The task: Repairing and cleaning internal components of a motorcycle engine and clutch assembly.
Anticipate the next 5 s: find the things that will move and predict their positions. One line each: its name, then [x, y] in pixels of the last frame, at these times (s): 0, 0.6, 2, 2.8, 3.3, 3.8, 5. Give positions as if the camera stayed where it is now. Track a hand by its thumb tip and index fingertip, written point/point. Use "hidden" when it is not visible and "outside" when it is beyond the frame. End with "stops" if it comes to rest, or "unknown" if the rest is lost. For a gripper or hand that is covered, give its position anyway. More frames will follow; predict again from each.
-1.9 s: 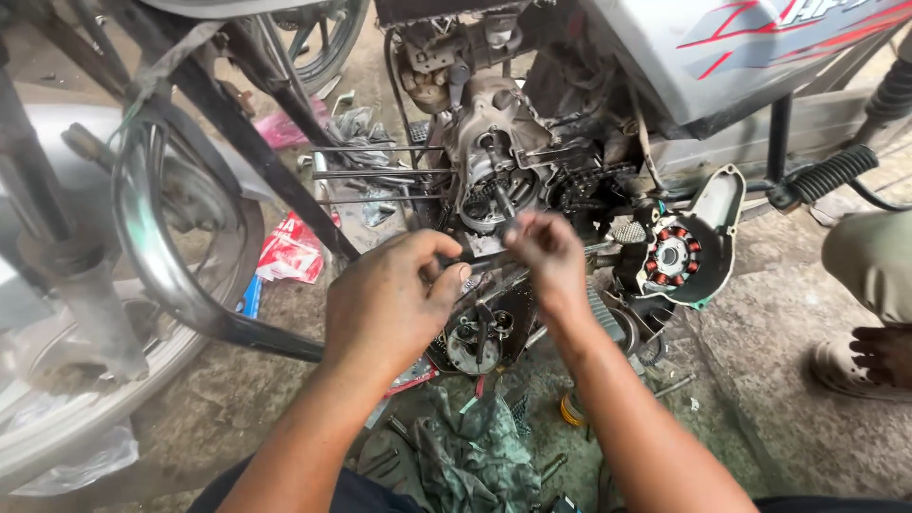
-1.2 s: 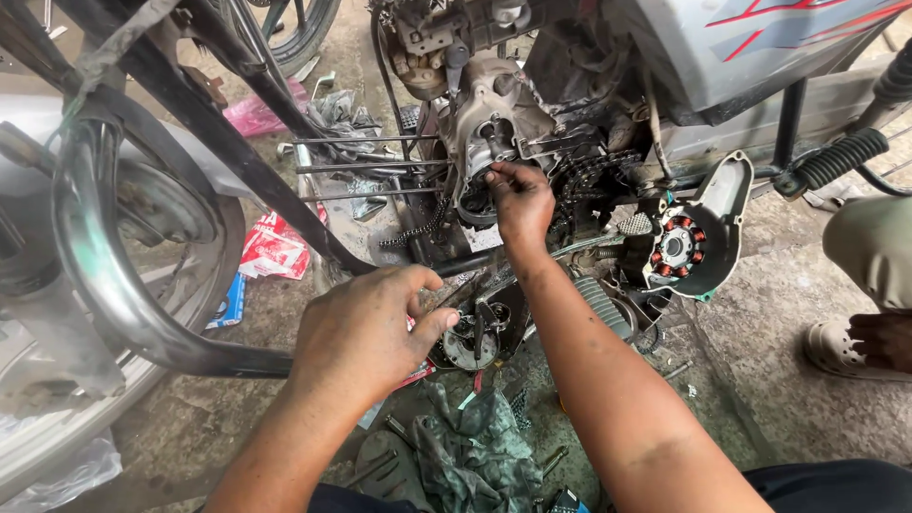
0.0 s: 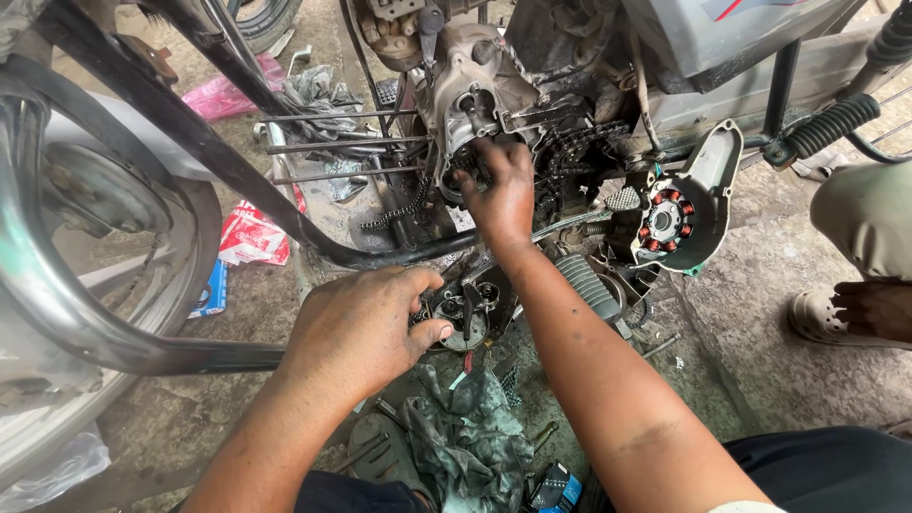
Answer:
round metal cover plate: [460, 323] [460, 323] [460, 323] [460, 323] [460, 323] [457, 305] [427, 300]
small dark hammer: [469, 313] [469, 313] [469, 313] [469, 313] [491, 275] [500, 249] [511, 285]
short steel socket tube: [480, 167] [489, 176] hidden hidden [521, 294] [524, 286] [534, 304]
black tray of small parts: [492, 296] [492, 296] [492, 296] [492, 296] [492, 296] [492, 296] [472, 308]
left hand: [447, 334]/[436, 283] [449, 332]/[440, 279] [446, 334]/[435, 288] [451, 360]/[444, 310] [426, 361]/[425, 346] [449, 314]/[439, 299] [412, 320]/[397, 320]
right hand: [460, 173]/[483, 144] [474, 188]/[490, 162] [487, 462]/[475, 453] [462, 344]/[465, 343] [514, 304]/[515, 302] [515, 310]/[516, 308] [482, 336]/[485, 338]

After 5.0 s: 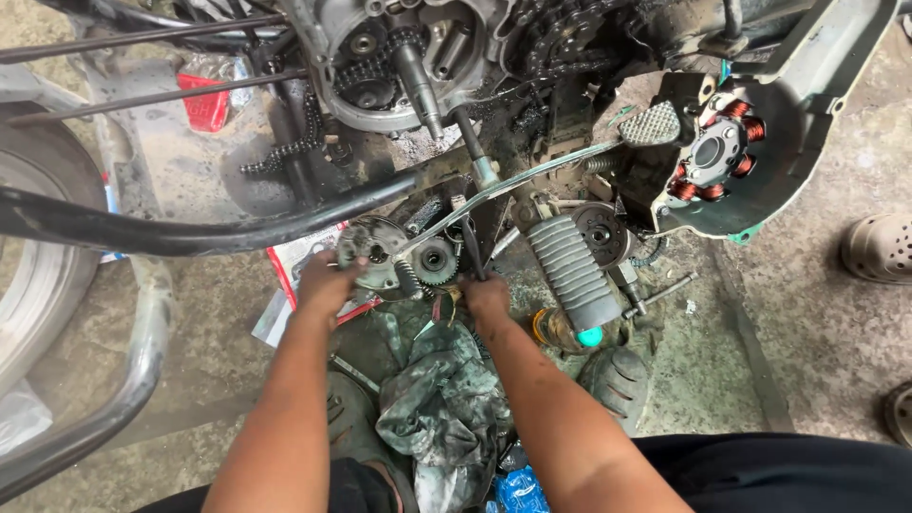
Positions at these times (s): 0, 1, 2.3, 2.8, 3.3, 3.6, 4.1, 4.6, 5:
round metal cover plate: [373, 252] [369, 343] [439, 414] [442, 443] [432, 440] [408, 456] [374, 486] outside [364, 501]
small dark hammer: [472, 248] [436, 347] outside outside outside [464, 489] [464, 502] outside [504, 473]
black tray of small parts: [445, 249] [429, 328] [454, 321] stops
left hand: [372, 264]/[357, 262] [379, 307]/[368, 290] [439, 319]/[434, 289] [442, 329]/[434, 291] [434, 327]/[427, 290] [428, 336]/[418, 297] [418, 338]/[400, 284] [404, 367]/[410, 335] [405, 372]/[403, 348]
right hand: [462, 276]/[467, 277] [473, 335]/[490, 311] [489, 332]/[481, 301] [482, 390]/[467, 355] [472, 381]/[459, 340] [478, 371]/[465, 331] [481, 371]/[475, 329] [491, 438]/[462, 399] [490, 420]/[468, 376]

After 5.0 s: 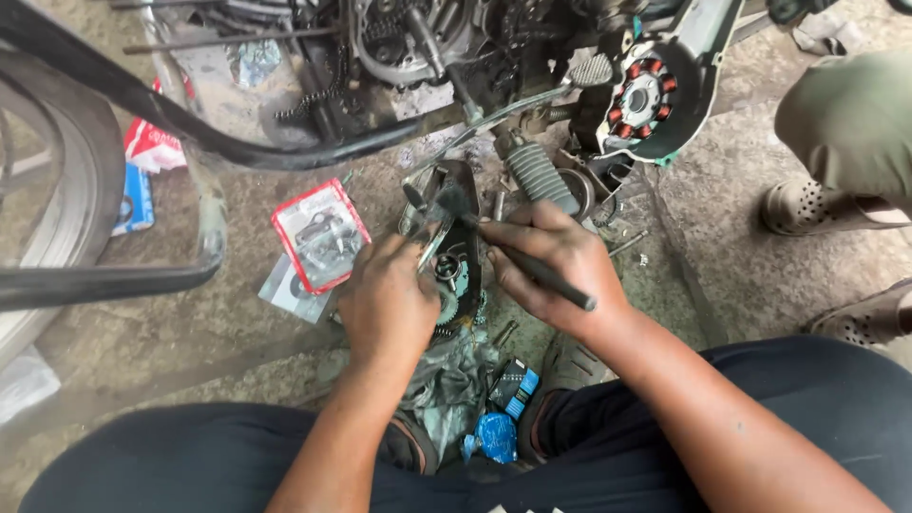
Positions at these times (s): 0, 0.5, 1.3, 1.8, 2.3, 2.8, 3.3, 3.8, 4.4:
round metal cover plate: [430, 247] [418, 241] [363, 227] [345, 227] [347, 237] [344, 236] [357, 221] [361, 238] [377, 228]
small dark hammer: [510, 252] [511, 250] [392, 308] [392, 308] [392, 308] hidden hidden hidden hidden
black tray of small parts: [455, 256] [455, 256] [455, 256] [455, 256] [431, 274] [418, 230] [397, 197] stops
greasy grey-green rag: [453, 379] [453, 379] [453, 379] [453, 379] [453, 379] [429, 370] [440, 408] [450, 387] [450, 387]
left hand: [420, 277]/[417, 258] [420, 253]/[406, 248] [303, 209]/[334, 193] [270, 224]/[305, 201] [279, 227]/[309, 206] [272, 227]/[305, 205] [288, 210]/[319, 193] [293, 226]/[321, 206] [307, 219]/[339, 199]
right hand: [493, 276]/[477, 239] [494, 269]/[482, 228] [470, 307]/[471, 295] [475, 345]/[476, 327] [442, 351]/[448, 325] [422, 349]/[422, 291] [466, 422]/[465, 412] [431, 347]/[439, 342] [440, 343]/[431, 330]

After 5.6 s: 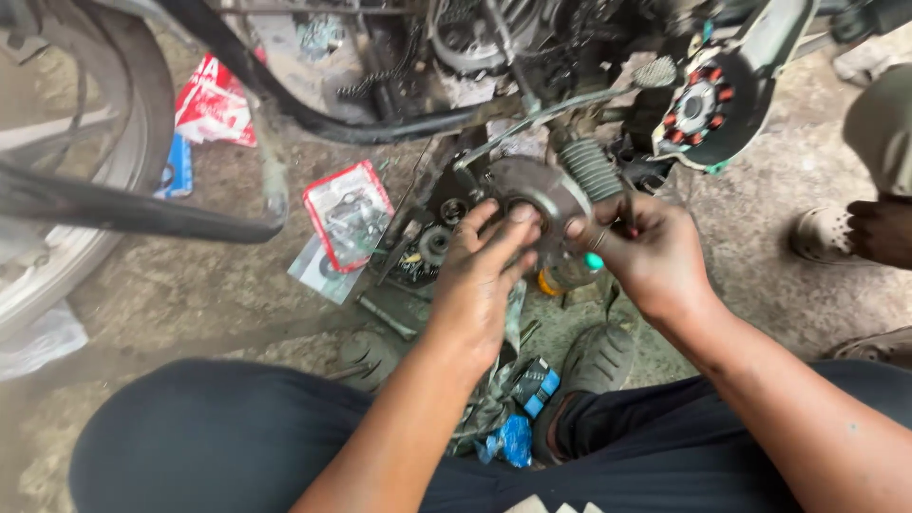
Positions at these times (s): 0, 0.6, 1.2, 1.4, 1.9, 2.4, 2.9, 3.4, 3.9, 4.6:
round metal cover plate: [534, 207] [544, 208] [547, 211] [551, 212] [552, 219] [555, 209] [513, 252] [537, 249] [547, 262] [535, 263]
red-handled blade: [627, 228] [646, 234] [654, 234] [653, 236] [649, 242] [644, 273] [622, 238] [612, 222] [606, 233] [576, 253]
left hand: [523, 217]/[503, 196] [458, 202]/[462, 184] [468, 205]/[472, 191] [471, 205]/[474, 193] [472, 202]/[475, 195] [463, 202]/[475, 189] [491, 237]/[521, 208] [540, 255]/[548, 222] [545, 267]/[553, 236] [548, 276]/[552, 248]
right hand: [572, 233]/[584, 225] [611, 212]/[611, 216] [613, 217]/[605, 218] [623, 209]/[621, 213] [620, 212]/[619, 221] [626, 213]/[618, 214] [603, 245]/[603, 235] [623, 233]/[614, 211] [621, 249]/[603, 233] [589, 259]/[571, 247]

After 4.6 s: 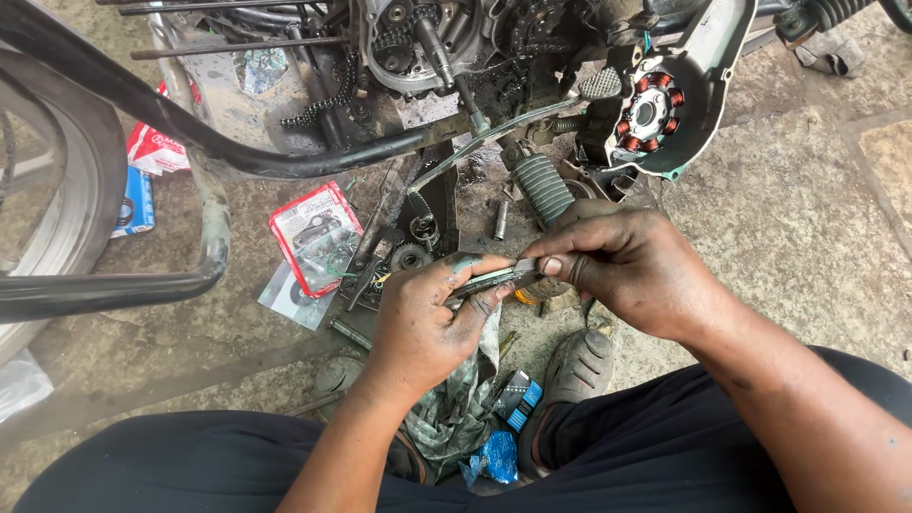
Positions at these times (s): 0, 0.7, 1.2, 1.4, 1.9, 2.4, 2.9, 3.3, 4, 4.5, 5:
round metal cover plate: [492, 279] [482, 287] [467, 294] [470, 291] [463, 257] [482, 265] [451, 259] [410, 231] [391, 229] [380, 225] [380, 225]
red-handled blade: [533, 265] hidden hidden hidden hidden hidden hidden [611, 336] [727, 239] hidden hidden
thin black rubber O-ring: hidden hidden hidden hidden [492, 260] [476, 271] [517, 297] [516, 278] [552, 239] hidden hidden
left hand: [505, 292]/[507, 263] [498, 291]/[480, 272] [498, 293]/[476, 274] [497, 294]/[477, 270] [473, 269]/[462, 234] [471, 281]/[445, 209] [413, 251]/[415, 220] [369, 231]/[365, 203] [350, 232]/[347, 209] [339, 233]/[345, 214] [342, 221]/[337, 206]
right hand: [545, 271]/[527, 259] [529, 283]/[500, 265] [511, 305]/[481, 288] [514, 302]/[493, 285] [523, 280]/[525, 259] [517, 277]/[509, 277] [523, 394]/[496, 378] [609, 343]/[577, 335] [699, 245]/[699, 241] [672, 234]/[667, 221] [540, 247]/[529, 233]

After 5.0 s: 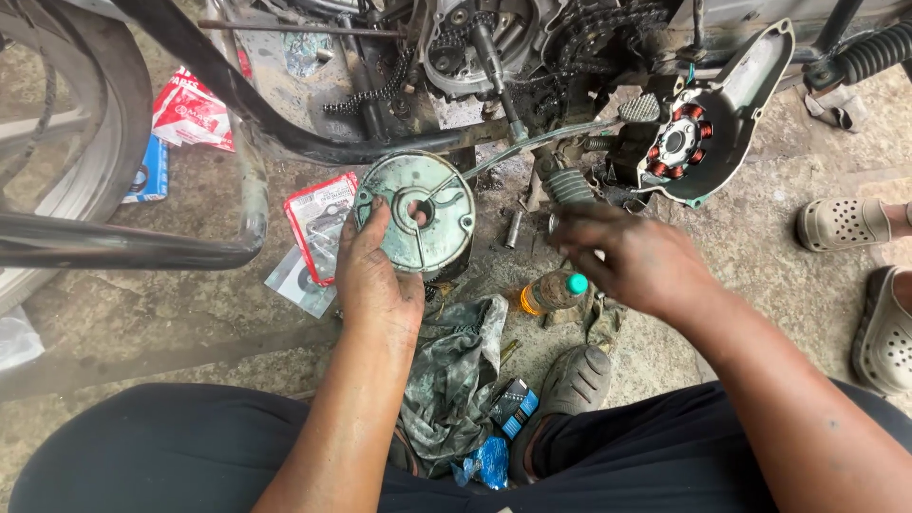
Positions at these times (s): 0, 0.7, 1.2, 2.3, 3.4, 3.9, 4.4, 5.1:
round metal cover plate: [416, 212] [420, 226] [433, 229] [462, 229] [490, 159] [493, 172] [494, 160] [495, 154]
plastic bottle with green cap: [551, 292] [551, 292] [550, 307] [866, 53] outside outside outside outside
left hand: [381, 204]/[375, 189] [385, 215]/[373, 198] [392, 214]/[392, 201] [417, 219]/[424, 198] [489, 154]/[482, 132] [460, 143]/[447, 125] [466, 134]/[458, 92] [438, 134]/[428, 92]
right hand: [572, 253]/[560, 239] [530, 300]/[523, 261] [557, 323]/[552, 282] [684, 198]/[675, 113] outside outside outside [741, 5]/outside

